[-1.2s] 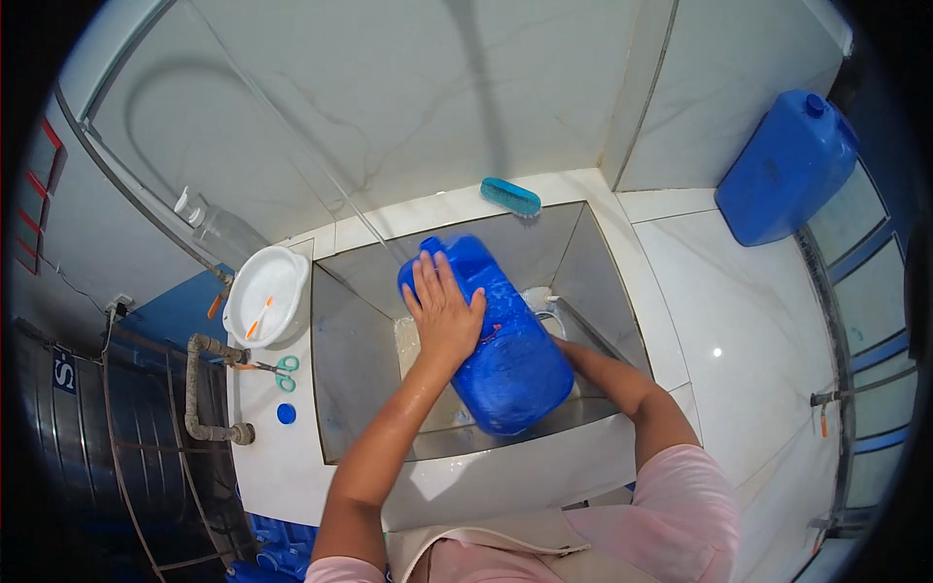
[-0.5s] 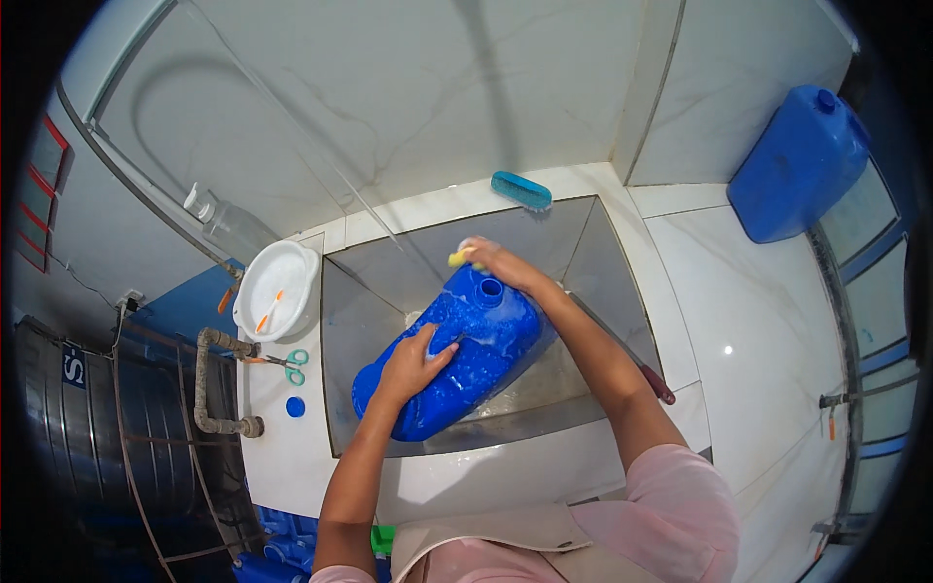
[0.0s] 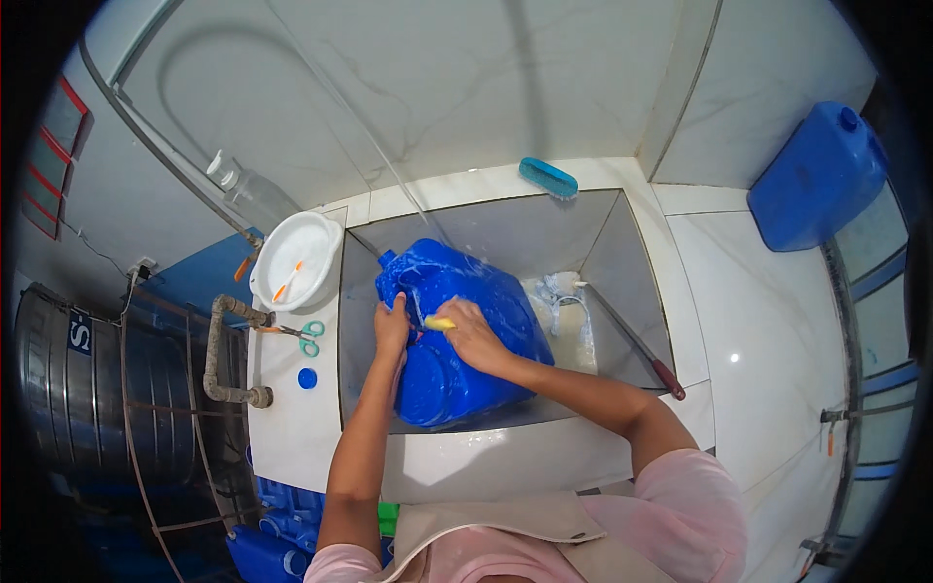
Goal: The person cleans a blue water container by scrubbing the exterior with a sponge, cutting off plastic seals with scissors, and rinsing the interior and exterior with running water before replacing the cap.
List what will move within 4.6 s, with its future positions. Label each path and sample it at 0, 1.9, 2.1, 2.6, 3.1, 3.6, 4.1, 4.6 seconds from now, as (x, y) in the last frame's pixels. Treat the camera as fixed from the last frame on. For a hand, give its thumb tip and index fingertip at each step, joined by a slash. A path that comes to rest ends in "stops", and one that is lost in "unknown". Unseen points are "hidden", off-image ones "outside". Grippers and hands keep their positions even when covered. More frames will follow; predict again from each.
blue wide-mouth water container: (459, 332) (411, 416) (411, 416) (473, 397) (468, 443) (479, 423) (466, 392) (482, 404)
yellow sponge: (439, 322) (455, 361) hidden hidden hidden hidden hidden hidden
large round blue lid: (421, 386) (306, 376) (299, 394) stops
left hand: (405, 293)/(403, 301) (274, 390)/(268, 393) (353, 377)/(325, 360) (502, 406)/(494, 393) (478, 499)/(474, 499) (495, 477)/(488, 478) (496, 399)/(496, 391) (501, 444)/(493, 451)
right hand: (445, 332)/(443, 310) (450, 384)/(451, 366) (470, 422)/(482, 410) (558, 395)/(560, 385) (513, 376)/(508, 356) (525, 361)/(521, 341) (573, 351)/(566, 335) (514, 383)/(511, 369)

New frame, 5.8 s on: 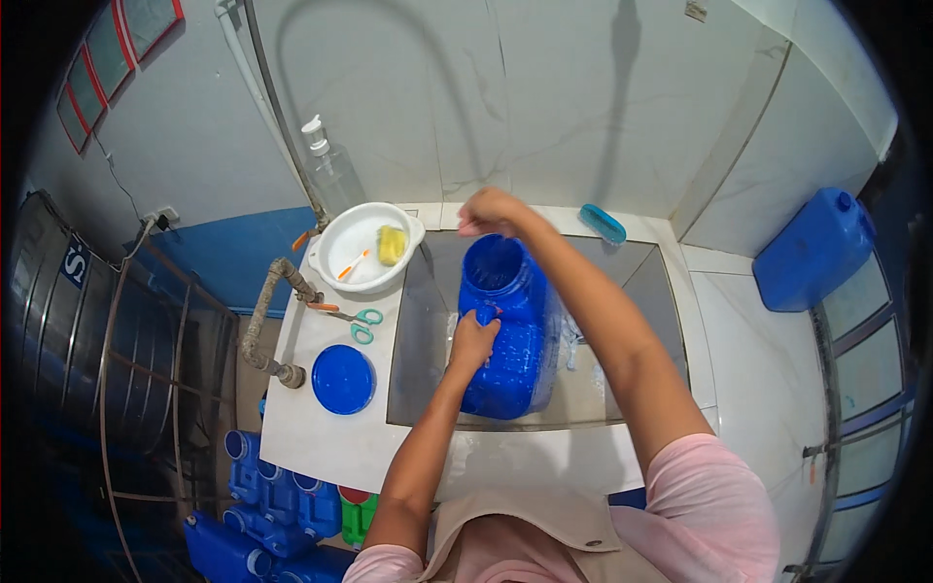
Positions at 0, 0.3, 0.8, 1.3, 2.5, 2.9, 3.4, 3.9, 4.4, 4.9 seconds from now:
blue wide-mouth water container: (509, 329) (510, 323) (532, 314) (548, 300) (522, 332) (536, 301) (503, 326) (508, 326) (517, 339) (452, 328)
teal-handled scissors: (356, 321) (356, 321) (356, 321) (356, 321) (356, 321) (356, 321) (356, 321) (375, 320) (506, 226) (612, 249)
left hand: (506, 319)/(495, 316) (488, 311)/(482, 320) (500, 312)/(485, 305) (550, 277)/(547, 254) (469, 322)/(459, 326) (519, 274)/(504, 258) (508, 315)/(490, 303) (504, 341)/(497, 327) (497, 357)/(488, 338) (271, 336)/(262, 312)
right hand: (470, 212)/(471, 217) (520, 222)/(515, 225) (520, 219)/(514, 226) (517, 212)/(510, 217) (522, 222)/(515, 228) (514, 212)/(509, 219) (487, 228)/(483, 232) (392, 323)/(396, 316) (510, 235)/(514, 239) (617, 261)/(617, 244)

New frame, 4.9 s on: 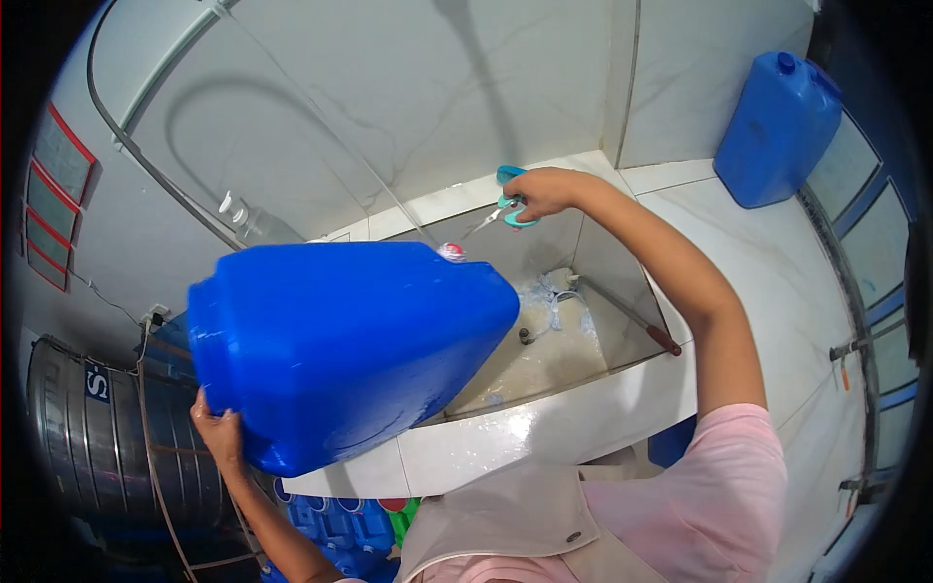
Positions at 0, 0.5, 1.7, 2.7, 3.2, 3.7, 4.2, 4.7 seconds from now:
blue wide-mouth water container: (350, 347) (338, 361) (359, 357) (399, 319) (465, 314) (465, 313) (476, 289) (469, 311)
teal-handled scissors: (499, 214) (512, 244) (491, 263) (469, 193) hidden hidden hidden (458, 197)
left hand: (235, 395)/(224, 378) (228, 403)/(219, 391) (226, 397)/(227, 396) (325, 355)/(316, 339) (426, 315)/(422, 315) (436, 312)/(430, 307) (466, 248)/(450, 234) (437, 270)/(433, 283)
right hand: (521, 221)/(519, 203) (537, 242)/(521, 223) (508, 274)/(517, 254) (475, 200)/(482, 189) (410, 215)/(409, 222) (404, 215)/(401, 223) (408, 209)/(404, 216) (428, 233)/(426, 232)

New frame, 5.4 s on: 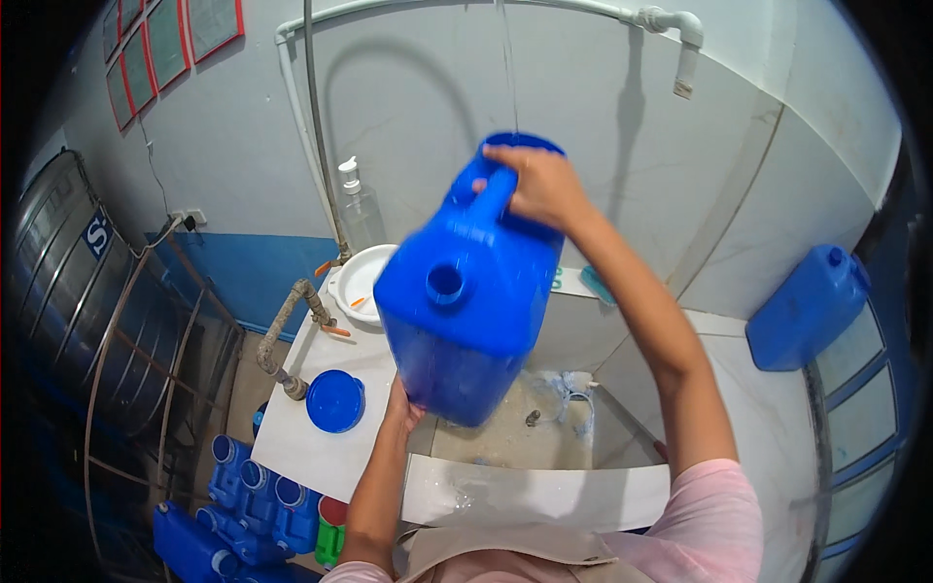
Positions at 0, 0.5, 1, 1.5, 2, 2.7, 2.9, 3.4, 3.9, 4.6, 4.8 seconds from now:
blue wide-mouth water container: (469, 284) (440, 291) (458, 315) (454, 331) (538, 327) (549, 321) (543, 362) (531, 377) (514, 376) (539, 362) (522, 370)
left hand: (414, 368)/(431, 375) (325, 394)/(355, 386) (341, 410)/(365, 402) (333, 408)/(359, 400) (461, 274)/(444, 228) (468, 249)/(451, 239) (520, 311)/(498, 291) (510, 368)/(496, 357) (489, 353)/(473, 352) (535, 324)/(525, 311) (512, 335)/(498, 341)
right hand: (485, 196)/(495, 163) (495, 165)/(512, 161) (495, 193)/(516, 190) (498, 211)/(514, 197) (577, 335)/(568, 328) (643, 326)/(642, 311) (587, 316)/(598, 294) (525, 277)/(521, 281) (516, 284)/(509, 290) (517, 265)/(513, 272) (514, 262)/(515, 271)

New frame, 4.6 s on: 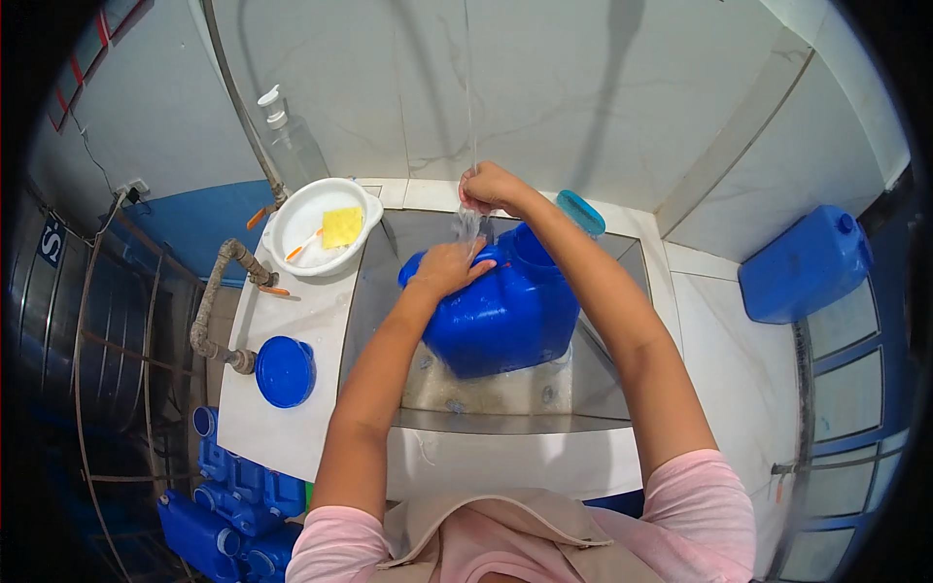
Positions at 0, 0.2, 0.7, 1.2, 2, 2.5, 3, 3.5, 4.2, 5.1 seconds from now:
blue wide-mouth water container: (500, 306) (481, 316) (470, 329) (419, 236) (337, 284) (340, 247) (345, 246) (382, 259) (372, 270) (589, 243)
left hand: (492, 261)/(481, 245) (466, 277)/(451, 283) (460, 294)/(461, 298) (356, 338)/(379, 335) (233, 420)/(272, 397) (218, 404)/(254, 375) (242, 391)/(276, 366) (265, 387)/(298, 367) (217, 394)/(239, 358) (255, 261)/(260, 260)
right hand: (467, 192)/(462, 200) (463, 187)/(465, 199) (470, 294)/(454, 260) (415, 103)/(433, 62) (427, 97)/(453, 92) (445, 80)/(466, 78) (437, 77)/(461, 78) (435, 93)/(464, 93) (502, 159)/(496, 140) (554, 309)/(534, 295)

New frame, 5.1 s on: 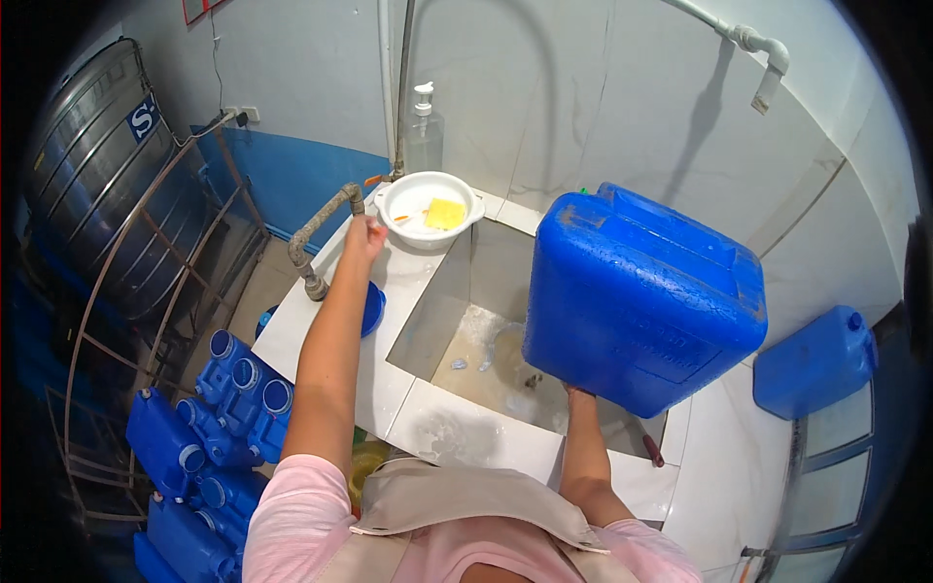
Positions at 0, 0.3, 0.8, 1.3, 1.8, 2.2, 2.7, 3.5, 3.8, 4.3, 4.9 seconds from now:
blue wide-mouth water container: (641, 296) (647, 300) (641, 302) (651, 308) (642, 307) (646, 308) (667, 271) (639, 290) (571, 338) (599, 372) (585, 363)
small blue cap: hidden (386, 297) (386, 297) (386, 297) (386, 297) (386, 297) hidden hidden hidden (530, 263) (541, 261)
left hand: (369, 214)/(372, 216) (366, 205)/(367, 207) (379, 218)/(364, 200) (385, 219)/(363, 199) (382, 219)/(361, 197) (387, 229)/(369, 205) (418, 201)/(410, 194) (413, 296)/(416, 280) (384, 310)/(390, 287) (534, 251)/(533, 257) (536, 262)/(539, 265)
right hand: (598, 343)/(586, 327) (613, 349)/(598, 331) (617, 352)/(598, 329) (619, 356)/(602, 333) (615, 356)/(600, 335) (613, 354)/(600, 335) (633, 334)/(620, 316) (678, 368)/(674, 350) (682, 354)/(688, 342) (619, 375)/(639, 347) (594, 374)/(612, 341)

